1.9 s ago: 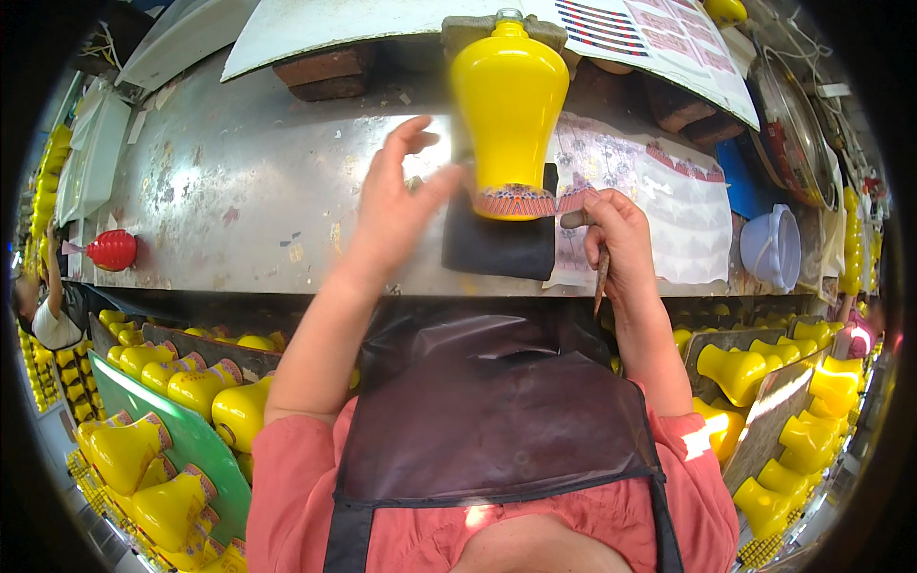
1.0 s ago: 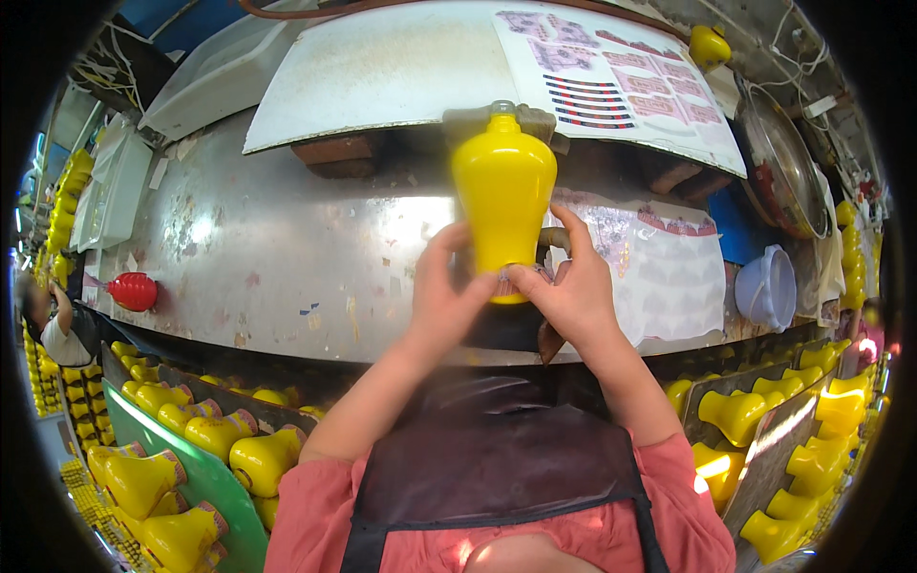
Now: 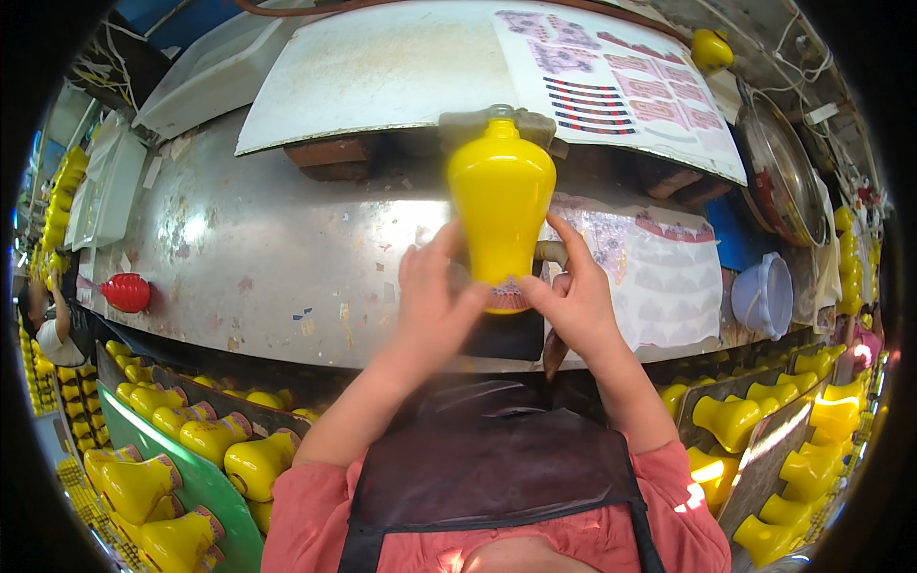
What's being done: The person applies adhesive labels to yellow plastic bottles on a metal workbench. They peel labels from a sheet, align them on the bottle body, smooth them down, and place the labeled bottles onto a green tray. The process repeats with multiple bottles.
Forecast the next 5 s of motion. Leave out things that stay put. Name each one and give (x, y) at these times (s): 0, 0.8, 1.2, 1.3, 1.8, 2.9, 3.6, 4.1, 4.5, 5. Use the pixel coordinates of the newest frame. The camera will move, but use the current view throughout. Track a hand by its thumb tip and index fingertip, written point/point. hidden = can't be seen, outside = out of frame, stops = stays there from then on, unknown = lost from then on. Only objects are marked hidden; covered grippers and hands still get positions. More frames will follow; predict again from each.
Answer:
pink patterned label strip: (504, 295) (510, 298) (511, 298) (510, 298) (507, 298) (506, 301) (508, 302) (501, 307) (498, 299) (485, 302)
brown flat scraper: (553, 351) (556, 351) (558, 350) (558, 349) (573, 338) (552, 354) (593, 281) (510, 285) (555, 269) (494, 275)
left hand: (472, 281)/(452, 221) (489, 297)/(461, 229) (495, 298)/(466, 233) (495, 298)/(467, 233) (469, 284)/(458, 233) (485, 284)/(463, 226) (487, 288)/(463, 228) (487, 290)/(462, 229) (454, 276)/(460, 229) (423, 274)/(425, 236)
right hand: (521, 283)/(546, 223) (523, 287)/(546, 226) (517, 292)/(545, 224) (518, 291)/(545, 225) (549, 264)/(554, 218) (525, 286)/(538, 222) (614, 226)/(594, 225) (531, 283)/(519, 268) (557, 274)/(558, 251) (501, 292)/(495, 269)

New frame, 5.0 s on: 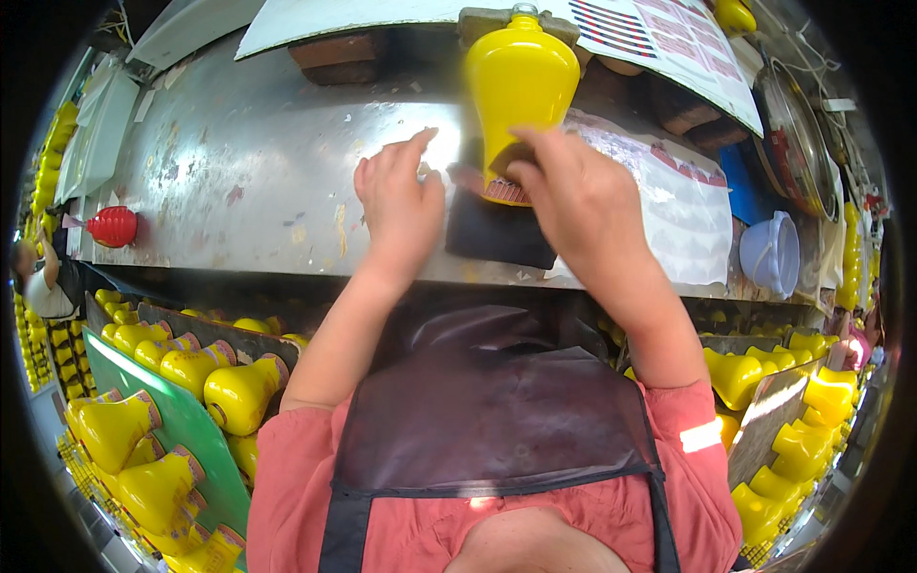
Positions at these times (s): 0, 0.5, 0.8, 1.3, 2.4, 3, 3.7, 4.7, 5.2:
pink patterned label strip: (502, 189) (502, 191) (517, 189) (522, 188) (524, 183) (513, 193) (520, 196) stops
brown flat scraper: (513, 160) (543, 186) (585, 202) (542, 295) (536, 258) (569, 263) (559, 237) (561, 232) (560, 240)
left hand: (429, 175)/(433, 135) (491, 231)/(483, 176) (489, 232)/(471, 173) (499, 240)/(487, 176) (508, 226)/(479, 160) (497, 206)/(489, 156) (510, 200)/(489, 154) (512, 196)/(486, 144) (510, 187)/(484, 142)
right hand: (520, 182)/(515, 152) (555, 178)/(560, 152) (592, 165)/(586, 150) (534, 241)/(547, 181) (535, 199)/(571, 120) (554, 202)/(570, 137) (545, 182)/(546, 163) (547, 169)/(557, 146) (546, 171)/(566, 147)

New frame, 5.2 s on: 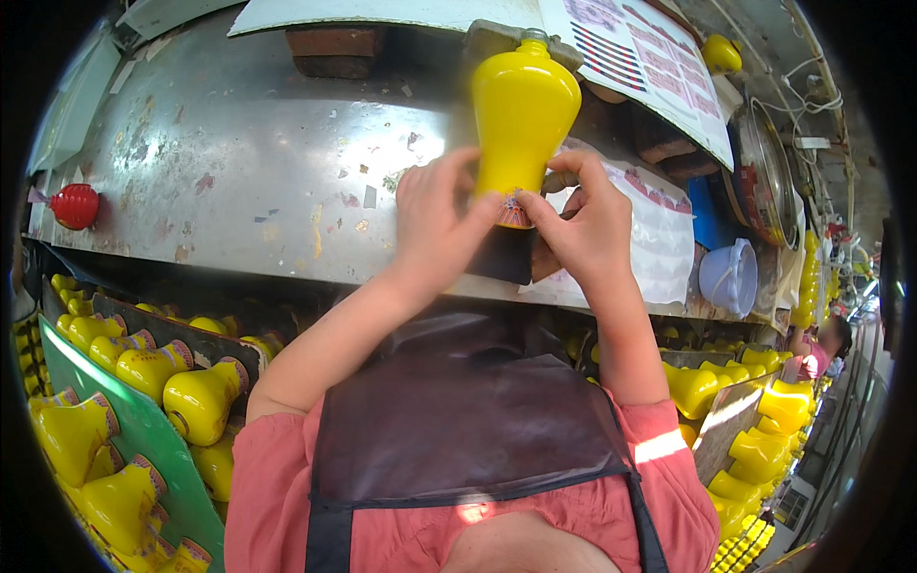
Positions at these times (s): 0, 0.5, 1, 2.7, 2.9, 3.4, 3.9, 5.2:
brown flat scraper: (545, 258) (543, 250) (541, 251) (526, 255) (526, 255) (573, 259) (606, 263) (606, 263)
left hand: (495, 202)/(473, 155) (495, 204)/(475, 155) (496, 203)/(475, 156) (480, 185)/(454, 119) (480, 186)/(451, 117) (412, 201)/(394, 143) (399, 234)/(368, 182) (342, 235)/(323, 211)
right hand: (532, 190)/(553, 169) (534, 190)/(548, 171) (533, 187)/(547, 171) (515, 192)/(531, 173) (519, 187)/(531, 177) (599, 229)/(599, 235) (685, 195)/(679, 191) (792, 102)/(783, 99)

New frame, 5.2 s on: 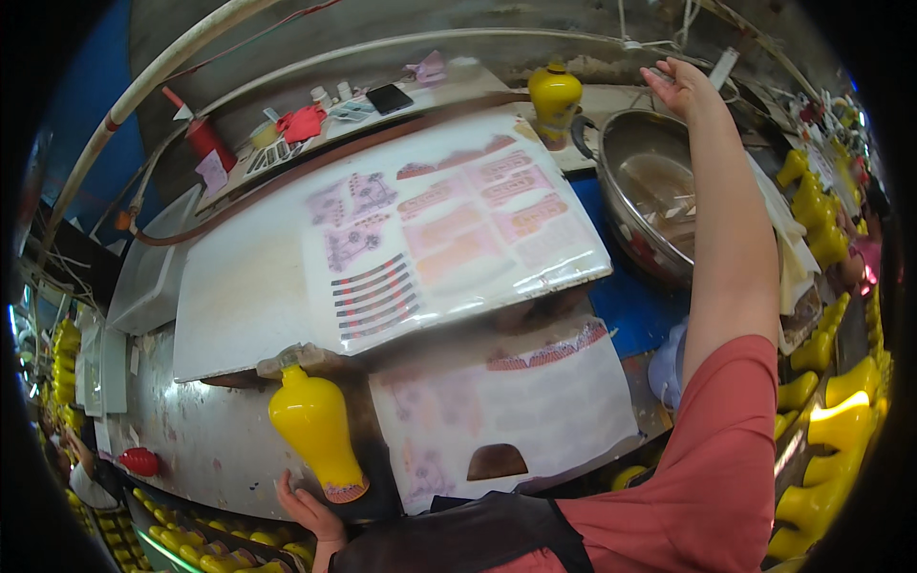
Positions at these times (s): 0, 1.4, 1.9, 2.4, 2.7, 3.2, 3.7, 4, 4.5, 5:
brown flat scraper: (497, 461) (497, 461) (497, 461) (497, 461) (497, 461) (497, 461) (499, 448) (472, 471) (336, 486) (357, 482)
left hand: (298, 490)/(285, 474) (312, 485)/(297, 475) (314, 483)/(299, 473) (315, 483)/(300, 473) (317, 482)/(302, 470) (316, 485)/(304, 469) (341, 472)/(315, 442) (345, 468)/(321, 442) stops

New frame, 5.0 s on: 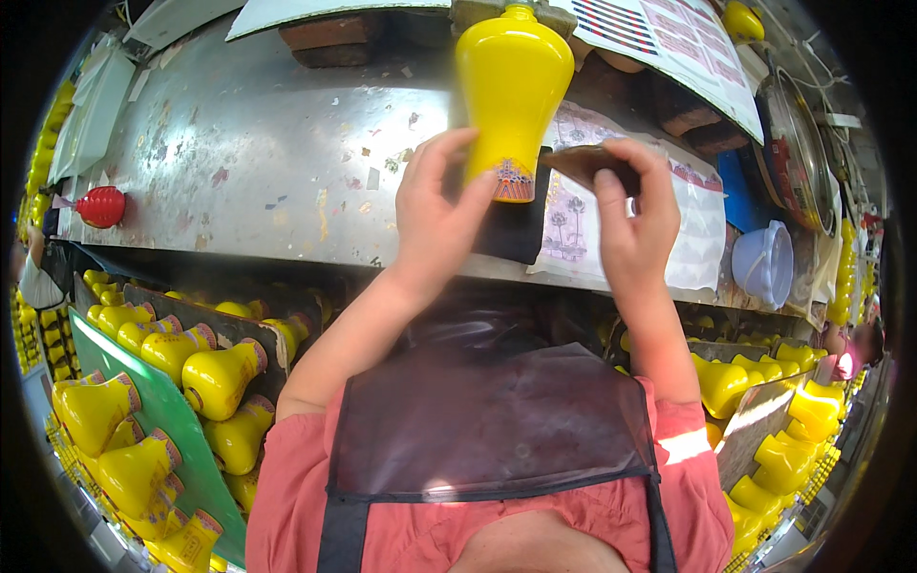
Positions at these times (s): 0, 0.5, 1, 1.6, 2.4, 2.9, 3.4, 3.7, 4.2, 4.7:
brown flat scraper: (585, 166) (558, 222) (557, 233) (560, 227) (555, 230) (559, 231) (554, 242) (562, 245) (566, 249) (570, 242)
left hand: (491, 177)/(471, 138) (487, 171)/(468, 134) (479, 172)/(466, 134) (491, 174)/(471, 134) (488, 175)/(469, 136) (488, 174)/(469, 135) (491, 191)/(473, 165) (492, 192)/(473, 172) (488, 193)/(472, 180) (502, 195)/(485, 182)
right hand: (605, 171)/(604, 149) (526, 147)/(558, 119) (539, 159)/(560, 120) (540, 157)/(556, 116) (535, 166)/(541, 150) (538, 162)/(543, 150) (531, 175)/(524, 154) (525, 174)/(520, 158) (523, 187)/(515, 158) (521, 177)/(523, 167)

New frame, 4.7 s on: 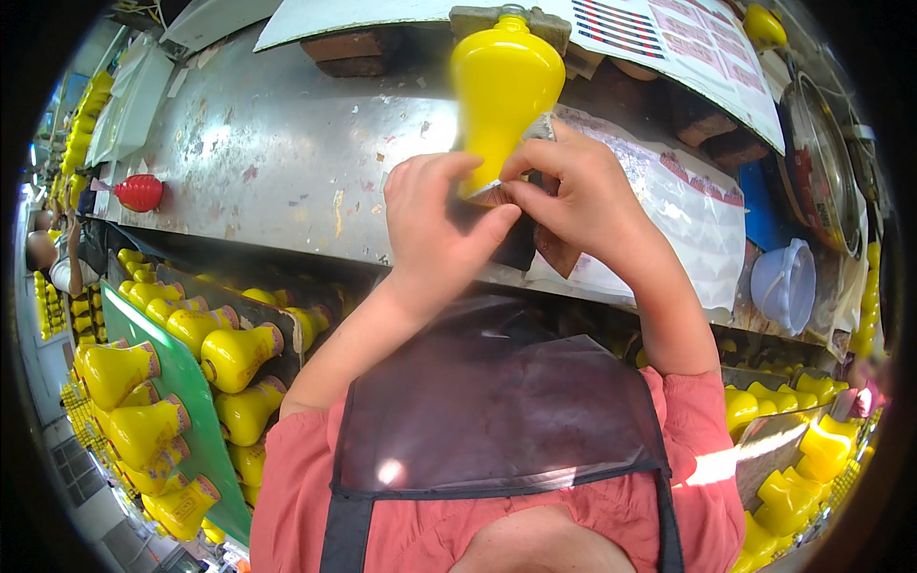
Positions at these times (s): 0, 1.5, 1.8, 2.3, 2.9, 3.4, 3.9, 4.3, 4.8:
pink patterned label strip: (490, 192) (509, 195) (507, 193) (503, 190) (505, 187) (502, 185) (499, 185) (502, 187) (505, 191)
brown flat scraper: (557, 249) (563, 239) (556, 240) (536, 242) (547, 243) (543, 259) (543, 258) (579, 214) (567, 266)
left hand: (496, 201)/(478, 188) (492, 181)/(482, 181) (482, 176)/(469, 161) (481, 168)/(460, 132) (472, 170)/(462, 134) (481, 180)/(468, 139) (481, 182)/(468, 138) (501, 194)/(493, 120) (494, 206)/(469, 122)
right hand: (515, 184)/(516, 175) (529, 178)/(534, 163) (530, 169)/(539, 157) (511, 164)/(537, 155) (522, 156)/(540, 158) (514, 187)/(544, 166) (511, 191)/(542, 168) (554, 131)/(540, 120) (549, 181)/(554, 128)

